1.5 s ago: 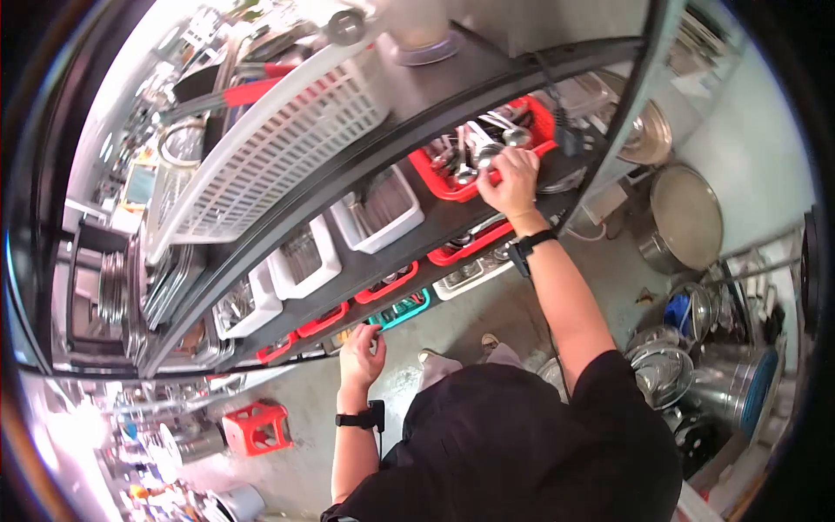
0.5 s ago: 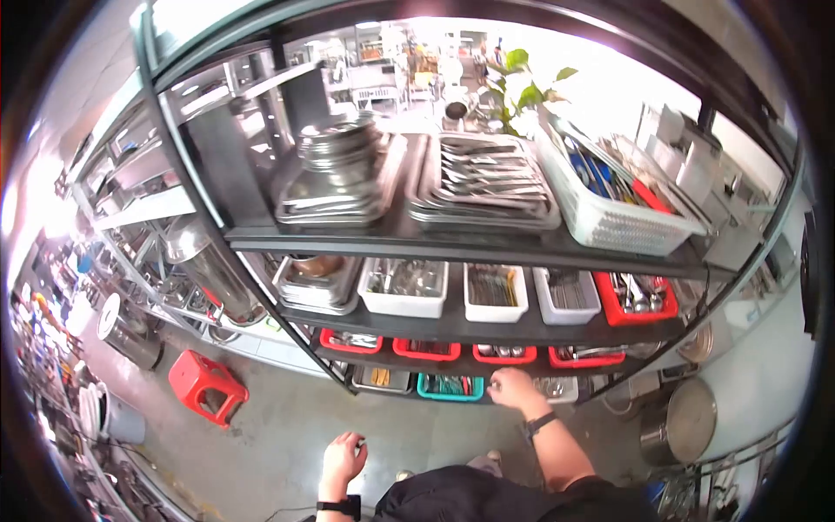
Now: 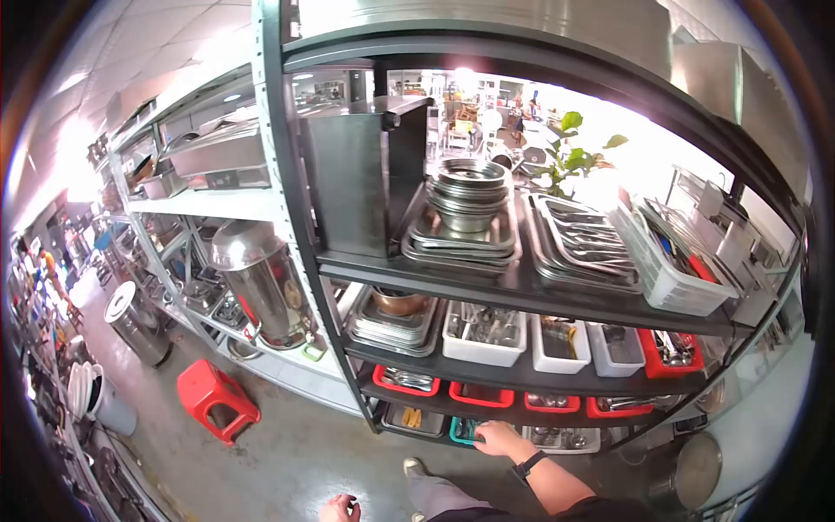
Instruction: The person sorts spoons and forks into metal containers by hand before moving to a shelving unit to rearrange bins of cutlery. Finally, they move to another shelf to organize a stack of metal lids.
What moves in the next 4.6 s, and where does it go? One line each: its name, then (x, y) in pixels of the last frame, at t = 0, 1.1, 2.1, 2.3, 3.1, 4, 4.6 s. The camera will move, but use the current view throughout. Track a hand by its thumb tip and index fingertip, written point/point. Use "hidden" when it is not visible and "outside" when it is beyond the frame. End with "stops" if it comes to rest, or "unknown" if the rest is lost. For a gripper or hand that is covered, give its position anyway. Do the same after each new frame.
left hand: (356, 503)/(354, 499) (213, 435)/(212, 433) (174, 351)/(174, 350) (181, 340)/(182, 338) (203, 367)/(207, 368) (110, 456)/(112, 460) (87, 477)/(88, 481)
right hand: (474, 445)/(478, 437) (274, 377)/(277, 371) (241, 320)/(246, 317) (238, 317)/(244, 315) (187, 439)/(187, 445) (93, 456)/(93, 459) (73, 454)/(71, 456)

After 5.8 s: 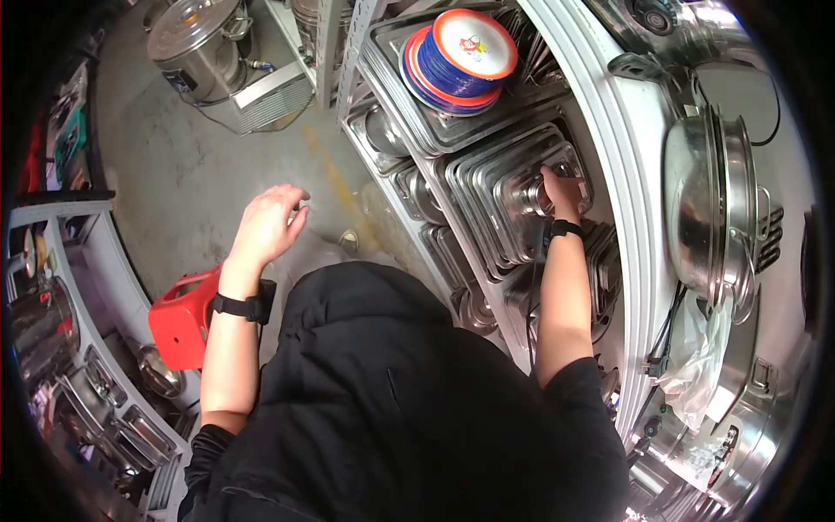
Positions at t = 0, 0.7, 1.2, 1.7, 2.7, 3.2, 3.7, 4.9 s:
small steel lid with handle: (548, 192) (555, 194) (556, 193) (574, 217) (557, 209) (555, 214) (554, 210) (536, 217)
left hand: (302, 210)/(300, 199) (285, 217)/(284, 206) (292, 207)/(289, 197) (288, 201)/(286, 191) (289, 205)/(289, 194) (290, 208)/(289, 198) (293, 207)/(293, 197) (293, 216)/(291, 206)
right hand: (541, 167)/(588, 183) (551, 166)/(590, 192) (550, 164)/(589, 183) (575, 185)/(591, 190) (551, 190)/(577, 220) (561, 218)/(573, 223) (565, 213)/(570, 213) (543, 182)/(553, 177)

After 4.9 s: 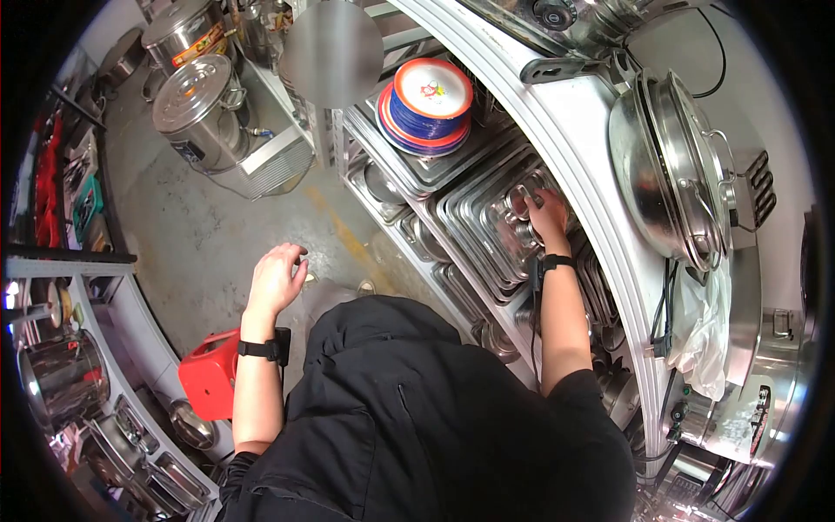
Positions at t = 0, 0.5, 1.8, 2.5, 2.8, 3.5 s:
left hand: (303, 264)/(301, 256) (294, 261)/(291, 253) (122, 323)/(123, 323) (71, 244)/(72, 245) (62, 213)/(62, 213) (58, 197)/(53, 199)
right hand: (527, 200)/(536, 194) (520, 197)/(528, 196) (151, 206)/(149, 198) (124, 137)/(126, 131) (103, 126)/(104, 123) (96, 93)/(97, 90)

